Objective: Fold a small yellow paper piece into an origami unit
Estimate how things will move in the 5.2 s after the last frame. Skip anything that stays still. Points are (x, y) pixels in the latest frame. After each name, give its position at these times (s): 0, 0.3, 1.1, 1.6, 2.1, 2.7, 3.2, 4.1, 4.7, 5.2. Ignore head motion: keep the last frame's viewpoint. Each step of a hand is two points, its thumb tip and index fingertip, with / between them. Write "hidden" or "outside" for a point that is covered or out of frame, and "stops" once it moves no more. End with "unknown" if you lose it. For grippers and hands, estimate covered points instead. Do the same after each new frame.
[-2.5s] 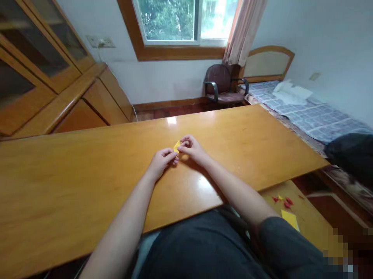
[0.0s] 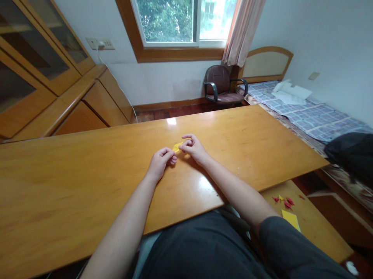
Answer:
small folded yellow paper: (178, 147) (177, 147) (179, 148) (178, 148) (174, 149) (171, 149) (171, 150) (173, 154) stops
right hand: (180, 147)/(184, 139) (181, 148)/(183, 140) (180, 148)/(181, 144) (178, 150)/(178, 145) (177, 151)/(178, 147) (175, 152)/(176, 148) (176, 151)/(177, 151) (175, 153)/(176, 154) stops

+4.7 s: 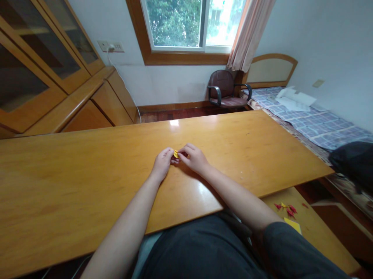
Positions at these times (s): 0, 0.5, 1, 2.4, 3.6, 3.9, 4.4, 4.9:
left hand: (175, 151)/(176, 156) (177, 150)/(176, 155) (177, 150)/(176, 154) (176, 151)/(175, 155) (182, 158)/(178, 163) (178, 154)/(179, 159) (179, 154)/(179, 157) (170, 153)/(171, 148)
right hand: (180, 155)/(178, 156) (180, 154)/(178, 156) (179, 156)/(177, 155) (179, 153)/(178, 154) (182, 150)/(184, 143) (181, 152)/(182, 151) (180, 152)/(181, 154) (179, 156)/(179, 159)

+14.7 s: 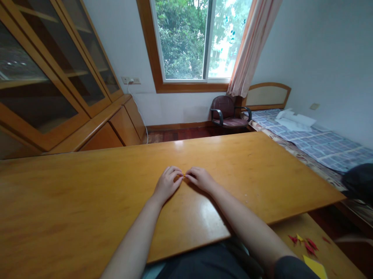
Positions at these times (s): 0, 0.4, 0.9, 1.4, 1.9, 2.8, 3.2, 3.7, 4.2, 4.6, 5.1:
left hand: (181, 177)/(183, 177) (180, 176)/(181, 177) (173, 171)/(174, 172) (183, 175)/(181, 171) (180, 173)/(178, 172) (182, 175)/(181, 175) (183, 176)/(181, 174) (181, 174)/(180, 175) (180, 174)/(179, 172) (182, 175)/(182, 174) (180, 173)/(179, 172)
right hand: (186, 176)/(185, 177) (186, 175)/(186, 177) (189, 172)/(188, 174) (187, 172)/(186, 176) (184, 178)/(184, 175) (185, 174)/(185, 174) (185, 173)/(185, 175) (185, 173)/(186, 174) (184, 174)/(185, 173) (185, 174)/(185, 173) (186, 174)/(187, 170)

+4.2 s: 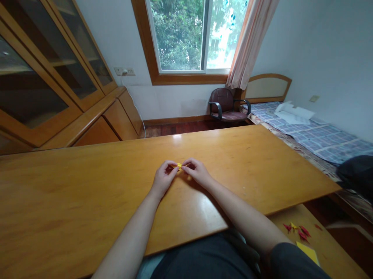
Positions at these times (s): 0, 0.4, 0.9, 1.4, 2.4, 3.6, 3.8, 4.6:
small folded yellow paper: (180, 166) (180, 166) (180, 165) (181, 166) (182, 166) (182, 171) (182, 171) (182, 174)
left hand: (178, 168)/(176, 167) (179, 169)/(180, 168) (177, 167)/(177, 167) (181, 170)/(178, 169) (181, 169)/(178, 169) (183, 169)/(180, 170) (184, 169)/(182, 170) (185, 171)/(184, 173)

